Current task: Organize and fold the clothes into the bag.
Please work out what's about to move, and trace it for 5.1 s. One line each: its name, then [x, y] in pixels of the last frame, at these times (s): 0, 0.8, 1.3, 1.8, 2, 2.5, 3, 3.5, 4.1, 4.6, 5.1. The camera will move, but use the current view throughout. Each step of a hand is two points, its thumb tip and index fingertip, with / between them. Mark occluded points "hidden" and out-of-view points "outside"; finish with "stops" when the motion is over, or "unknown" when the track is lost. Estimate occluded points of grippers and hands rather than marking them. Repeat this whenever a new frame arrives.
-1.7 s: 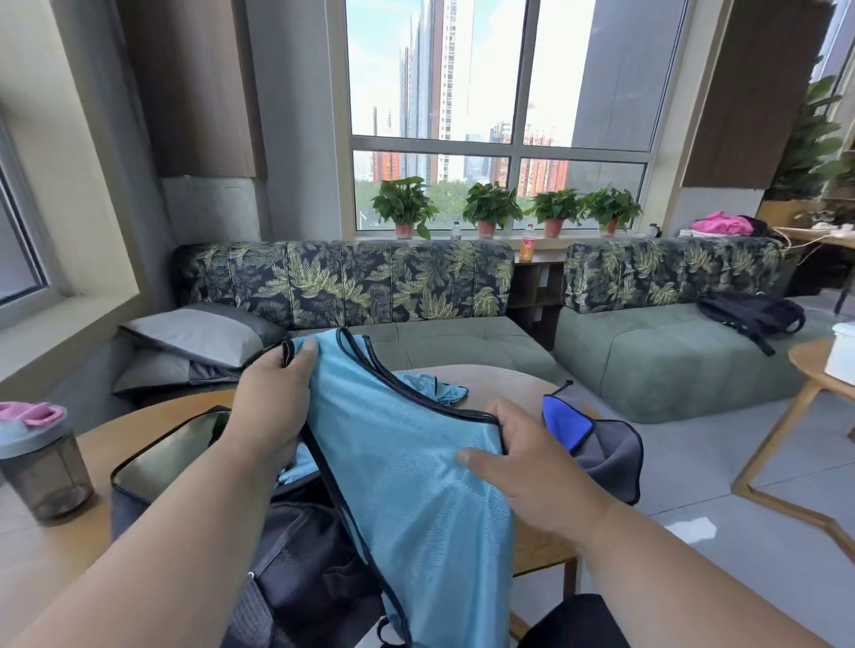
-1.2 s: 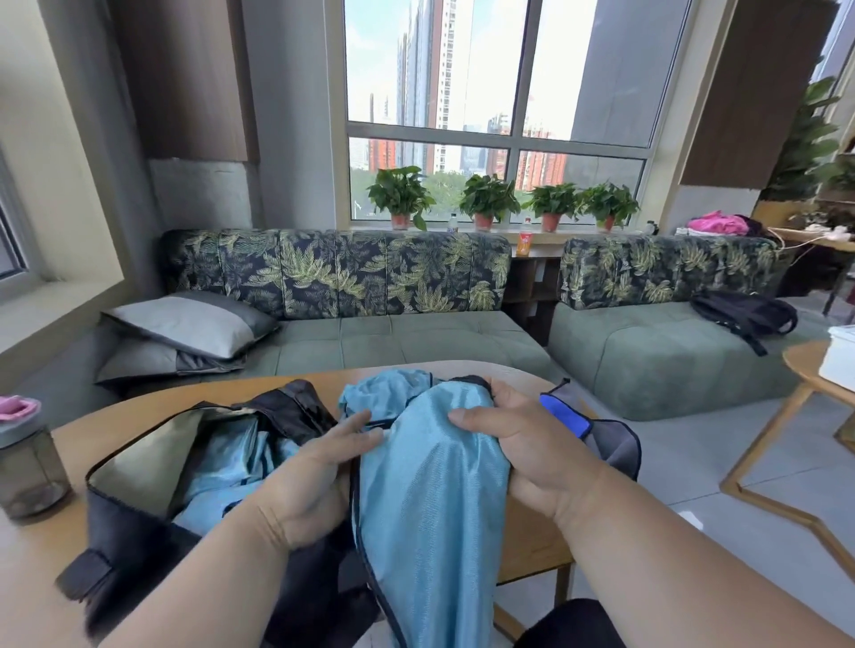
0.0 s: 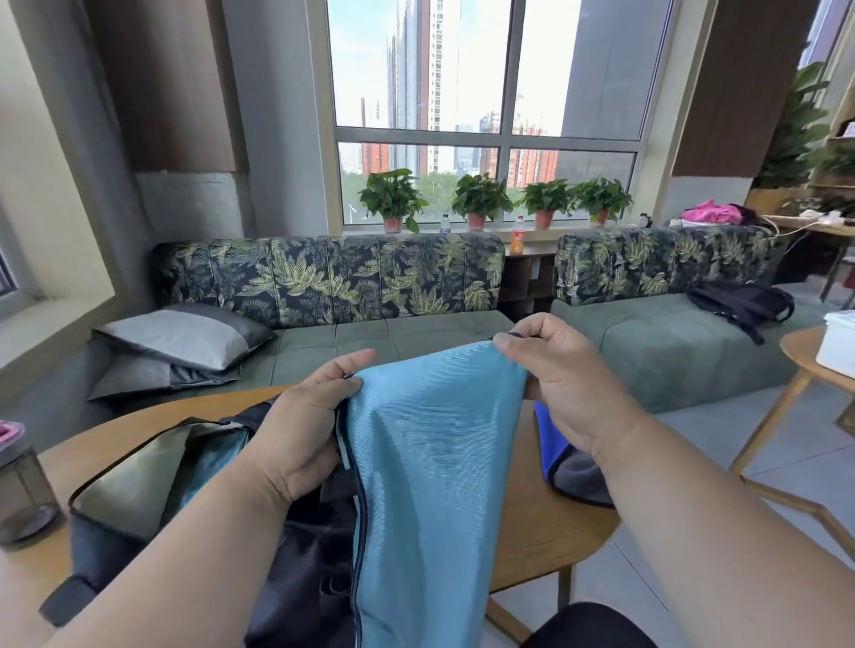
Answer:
light blue sports vest with black trim: [430, 488] [435, 523] [433, 486] [446, 495] [455, 502] [465, 502] [451, 505] [442, 528] [464, 521] [492, 507] [508, 394]
left hand: [361, 387]/[379, 363] [368, 405]/[365, 403] [371, 422]/[433, 455] [397, 448]/[410, 444] [410, 452]/[382, 459] [412, 456]/[437, 463] [389, 417]/[383, 431] [393, 428]/[393, 430] [373, 447]/[410, 437] [423, 444]/[397, 438] [453, 329]/[439, 328]
right hand: [491, 342]/[507, 345] [447, 432]/[416, 435] [457, 372]/[422, 378] [480, 384]/[451, 389] [483, 388]/[456, 392] [490, 389]/[461, 393] [481, 421]/[456, 421] [491, 469]/[470, 459] [510, 395]/[512, 364] [533, 413]/[515, 396] [556, 321]/[559, 326]

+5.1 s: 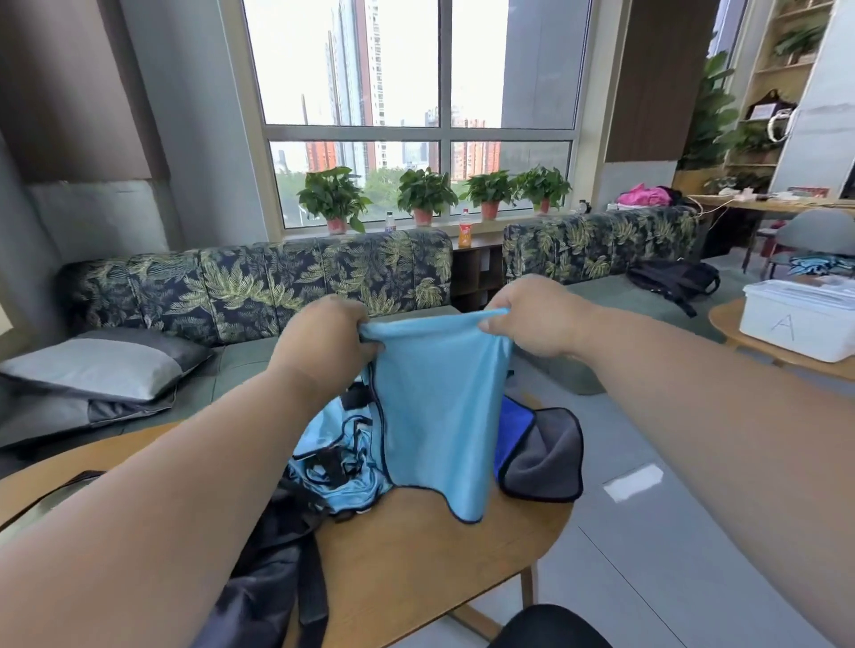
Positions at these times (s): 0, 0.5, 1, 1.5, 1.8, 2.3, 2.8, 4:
light blue sports vest with black trim: [438, 408] [431, 530] [426, 571] [436, 537] [447, 535] [447, 536] [444, 522] [419, 563]
left hand: [376, 343]/[359, 344] [362, 579]/[371, 563] outside/[353, 639] [375, 500]/[373, 487] [396, 496]/[386, 468] [393, 557]/[390, 513] [389, 567]/[379, 519] outside/[395, 581]
right hand: [482, 325]/[487, 330] [492, 587]/[500, 594] [511, 646]/outside [494, 494]/[504, 513] [509, 510]/[517, 500] [478, 564]/[482, 561] [500, 492]/[501, 490] [455, 626]/[425, 575]

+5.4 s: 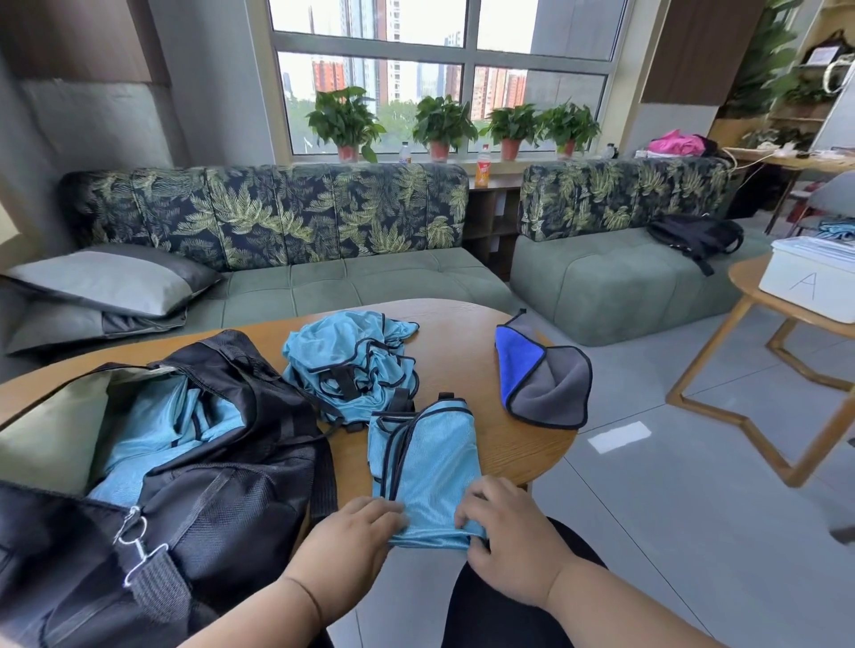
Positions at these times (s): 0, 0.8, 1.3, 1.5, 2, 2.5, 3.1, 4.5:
light blue sports vest with black trim: [427, 474] [425, 468] [419, 453] [417, 454] [412, 467] [314, 489] [98, 525] [147, 362]
black duffel bag: [167, 488] [167, 488] [167, 488] [167, 488] [167, 488] [167, 488] [167, 488] [195, 441]
left hand: [390, 545]/[405, 529] [386, 465]/[394, 459] [383, 434]/[382, 427] [386, 446]/[356, 425] [391, 460]/[387, 457] [314, 466]/[308, 442] [173, 430]/[158, 405] [195, 373]/[210, 379]
right hand: [474, 539]/[459, 523] [463, 470]/[453, 468] [448, 445]/[455, 432] [441, 449]/[466, 419] [445, 460]/[443, 452] [380, 469]/[371, 438] [209, 493]/[203, 480] [204, 318]/[226, 338]

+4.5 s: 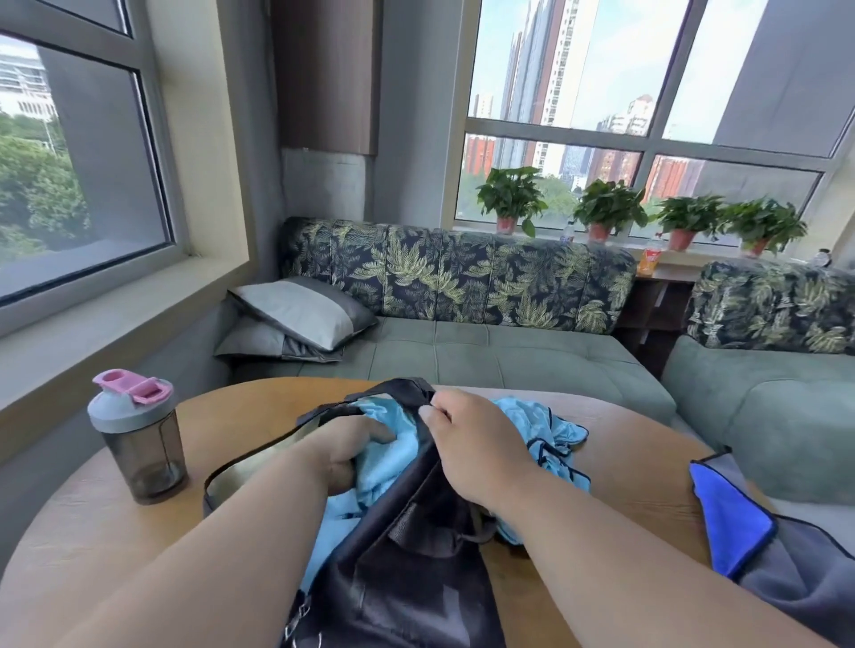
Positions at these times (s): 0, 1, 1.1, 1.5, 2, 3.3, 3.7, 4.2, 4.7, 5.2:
light blue sports vest with black trim: [382, 448] [375, 471] [372, 471] [375, 474] [368, 492] stops
light blue sports vest with black trim: [541, 434] [541, 434] [541, 434] [541, 434] [541, 434] [545, 488] [560, 530] [554, 524] [551, 499] [570, 490]
black duffel bag: [381, 528] [389, 535] [386, 537] [361, 565] stops
left hand: [388, 446]/[395, 453] [445, 488]/[428, 451] [445, 485]/[429, 449] [429, 509]/[424, 471] [398, 468]/[388, 448] [561, 539]/[559, 558] [592, 596]/[590, 617] [528, 563]/[516, 541] [547, 472]/[521, 422] [585, 489]/[692, 440]
right hand: [428, 403]/[448, 433] [468, 443]/[479, 476] [470, 443]/[480, 476] [496, 473]/[494, 488] [563, 517]/[555, 527] [597, 590]/[618, 542] [604, 600]/[607, 570] outside/[583, 559] [603, 582]/[631, 527] [565, 565]/[611, 489]

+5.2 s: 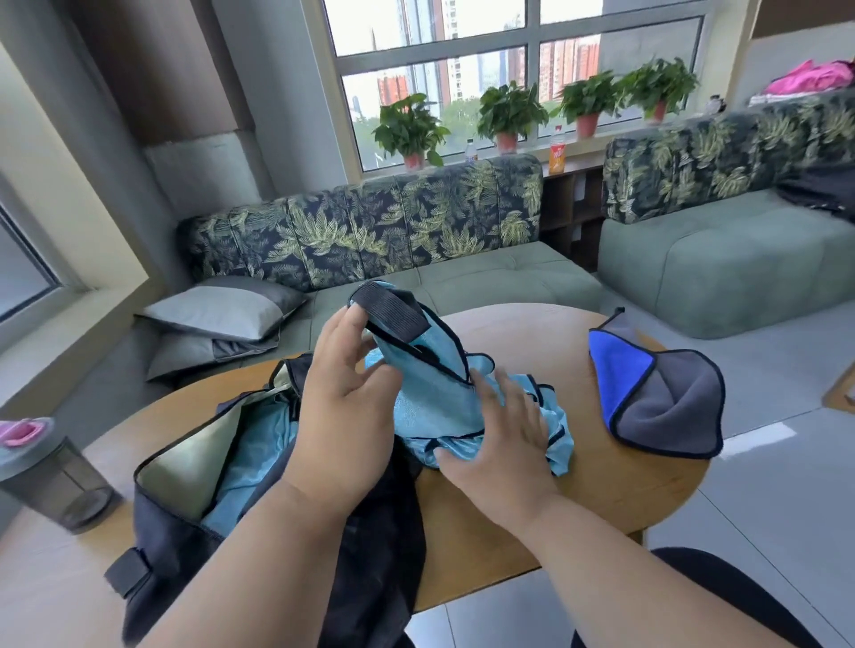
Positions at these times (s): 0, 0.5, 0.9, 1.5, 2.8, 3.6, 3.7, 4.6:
light blue sports vest with black trim: [434, 387] [437, 402] [474, 436] [481, 415] [474, 461] [477, 481] [477, 479] [478, 503]
left hand: [383, 379]/[421, 306] [386, 357]/[371, 283] [484, 516]/[409, 398] [454, 499]/[442, 520] [415, 435]/[382, 375] [419, 461]/[424, 452] [407, 437]/[419, 439] [426, 475]/[436, 481]
right hand: [436, 449]/[467, 374] [470, 359]/[432, 336] [487, 346]/[459, 349] [503, 347]/[483, 311] [437, 460]/[459, 386] [492, 426]/[502, 408] [492, 429]/[494, 412] [512, 515]/[481, 444]

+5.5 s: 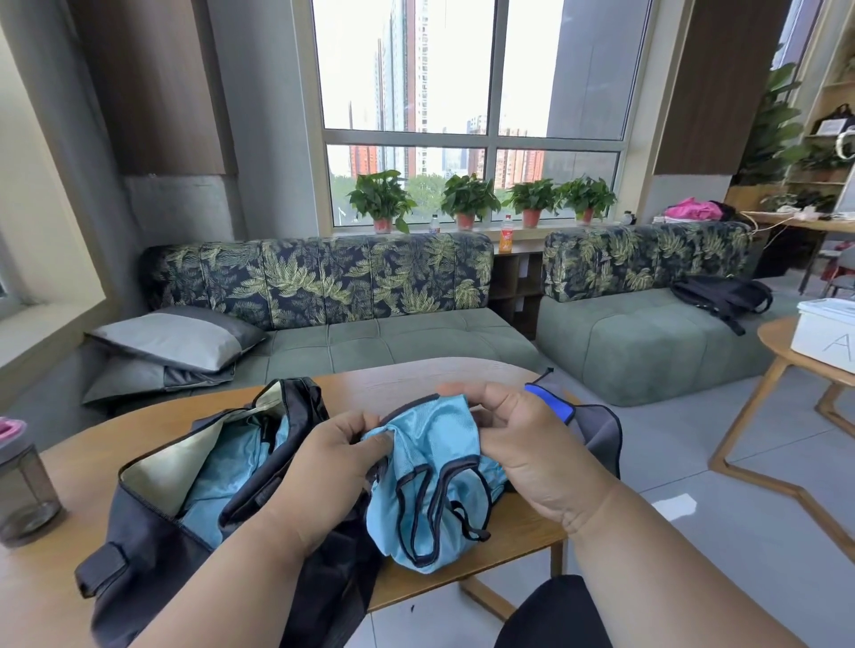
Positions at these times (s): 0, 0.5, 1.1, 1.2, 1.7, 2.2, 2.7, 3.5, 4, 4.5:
light blue sports vest with black trim: [430, 481] [425, 492] [419, 457] [426, 417] [443, 367] [420, 328] [446, 438] [506, 541] [441, 509] [429, 538]
left hand: [391, 434]/[394, 451] [384, 442]/[392, 423] [325, 252]/[315, 276] [309, 189]/[298, 225] outside/[216, 61] outside [445, 131]/[406, 176] [472, 323]/[467, 257] [381, 291]/[395, 250] [367, 320]/[383, 297]
right hand: [449, 438]/[436, 397] [439, 425]/[443, 429] [504, 228]/[518, 242] [536, 161]/[541, 171] outside outside [513, 162]/[549, 182] [503, 250]/[449, 303] [480, 329]/[455, 340] [444, 386]/[489, 398]

